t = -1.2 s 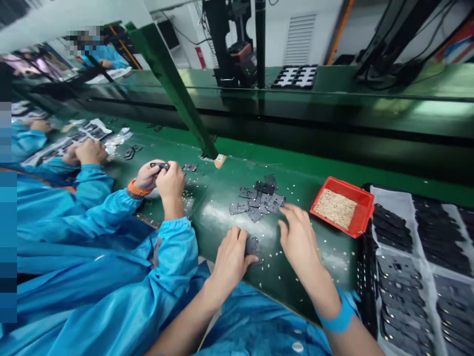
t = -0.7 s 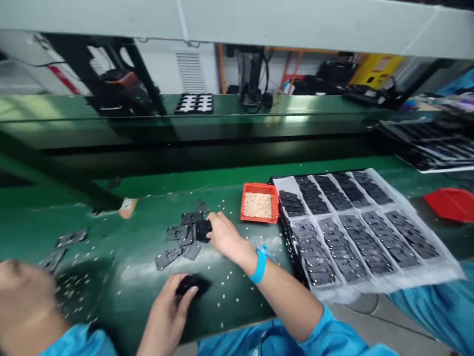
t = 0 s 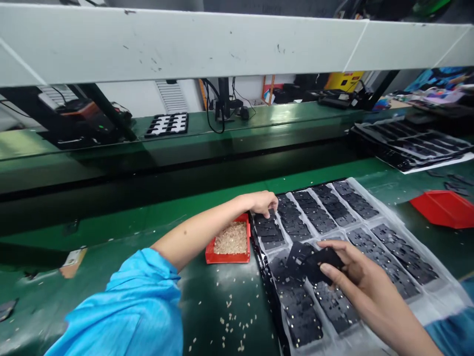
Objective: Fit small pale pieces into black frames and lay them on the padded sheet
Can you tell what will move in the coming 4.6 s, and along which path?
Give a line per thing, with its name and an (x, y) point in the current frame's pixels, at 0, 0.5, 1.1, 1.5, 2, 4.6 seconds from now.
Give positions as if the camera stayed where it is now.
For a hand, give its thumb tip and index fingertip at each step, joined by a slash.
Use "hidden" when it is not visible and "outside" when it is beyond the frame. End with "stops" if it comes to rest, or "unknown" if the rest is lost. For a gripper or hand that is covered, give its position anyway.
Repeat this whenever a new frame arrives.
small stack of black frames: (313, 262) (292, 216) (294, 201) (285, 206) (266, 223) hidden
left hand: (268, 218)/(275, 214) (283, 213)/(282, 208) (262, 197)/(265, 196) (270, 201)/(275, 201) (259, 203)/(258, 198) (137, 293)/(142, 280)
right hand: (323, 261)/(319, 247) (289, 212)/(291, 205) (287, 194)/(293, 196) (283, 203)/(288, 199) (272, 231)/(266, 217) outside

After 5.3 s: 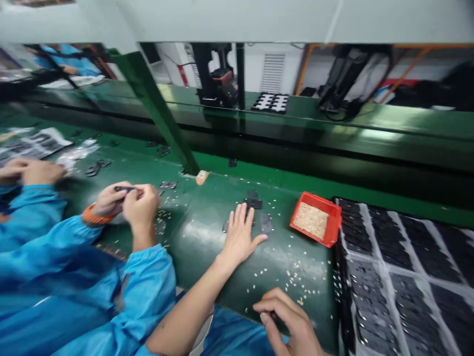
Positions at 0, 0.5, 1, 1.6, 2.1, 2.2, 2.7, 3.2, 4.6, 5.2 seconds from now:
thick stack of black frames: (250, 210) (252, 218) (249, 220) (284, 257) (271, 267) (271, 263) (275, 279) (267, 270) outside outside
black plastic frame: hidden hidden hidden (230, 237) (234, 229) (230, 232) (237, 246) (240, 270) outside outside
left hand: (264, 232)/(252, 206) (260, 218)/(251, 209) (257, 222)/(248, 221) (295, 259)/(283, 252) (240, 236)/(242, 227) (228, 237)/(230, 227) (231, 252)/(234, 248) (252, 268)/(244, 273) outside outside
right hand: (264, 311)/(253, 312) (263, 315)/(256, 305) (274, 316)/(262, 309) (290, 240)/(269, 247) (276, 251)/(263, 246) (270, 256)/(264, 245) (265, 263)/(262, 252) (266, 269)/(262, 261) outside outside

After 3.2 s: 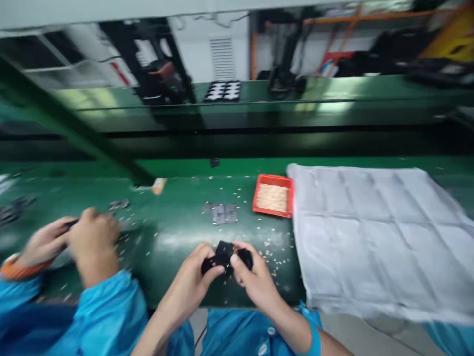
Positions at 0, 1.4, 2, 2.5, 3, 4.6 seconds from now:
thick stack of black frames: (237, 257) outside outside outside outside outside
black plastic frame: (213, 264) outside outside outside outside hidden
left hand: (225, 259)/(217, 266) outside outside outside outside outside
right hand: (233, 257)/(235, 249) outside outside outside outside outside

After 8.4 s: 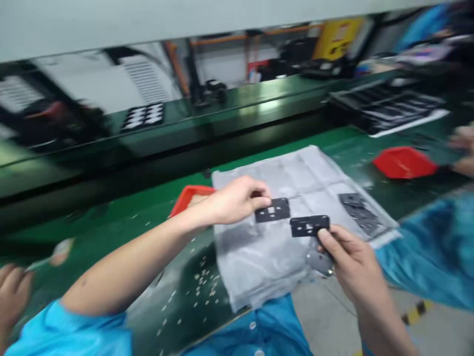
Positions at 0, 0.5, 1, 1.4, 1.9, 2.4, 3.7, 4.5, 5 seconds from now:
black plastic frame: (273, 210) (354, 197) hidden hidden hidden hidden hidden hidden hidden
black plastic frame: (310, 225) (354, 253) (374, 213) (353, 191) (356, 193) hidden hidden hidden hidden
black plastic frame: (320, 260) (367, 285) (378, 235) (372, 239) (377, 237) (389, 207) (385, 219) (334, 171) (334, 176)
left hand: (275, 200)/(274, 210) (358, 190)/(350, 188) (372, 215)/(367, 210) (347, 192)/(344, 188) (356, 195)/(350, 191) (374, 204)/(374, 199) (393, 213)/(375, 216) (338, 164)/(332, 163) (318, 161)/(313, 159)
right hand: (319, 235)/(312, 236) (368, 257)/(354, 265) (386, 215)/(370, 219) (373, 224)/(358, 214) (375, 220)/(364, 210) (400, 213)/(388, 204) (402, 223)/(389, 227) (371, 227)/(359, 230) (339, 248)/(334, 239)

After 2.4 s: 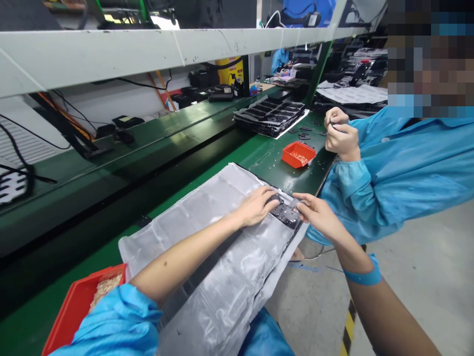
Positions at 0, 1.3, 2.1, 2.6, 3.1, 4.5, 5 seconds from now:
black plastic frame: (287, 201) (270, 229) (244, 184) (242, 191) (242, 191) (242, 191) hidden
left hand: (278, 203)/(279, 197) (268, 225)/(264, 229) (246, 176)/(243, 176) (225, 183)/(220, 182) outside (246, 177)/(243, 172) (50, 317)/(28, 318)
right hand: (294, 203)/(289, 197) (280, 228)/(281, 229) (268, 239)/(269, 238) (261, 266)/(259, 255) outside unknown

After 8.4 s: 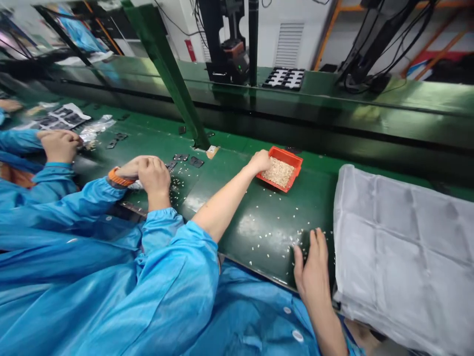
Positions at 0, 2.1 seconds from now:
red bin of pale pieces: (279, 169) (249, 278)
left hand: (273, 161)/(274, 159) (233, 277)/(226, 254)
right hand: (300, 246)/(311, 229) (251, 248)/(265, 222)

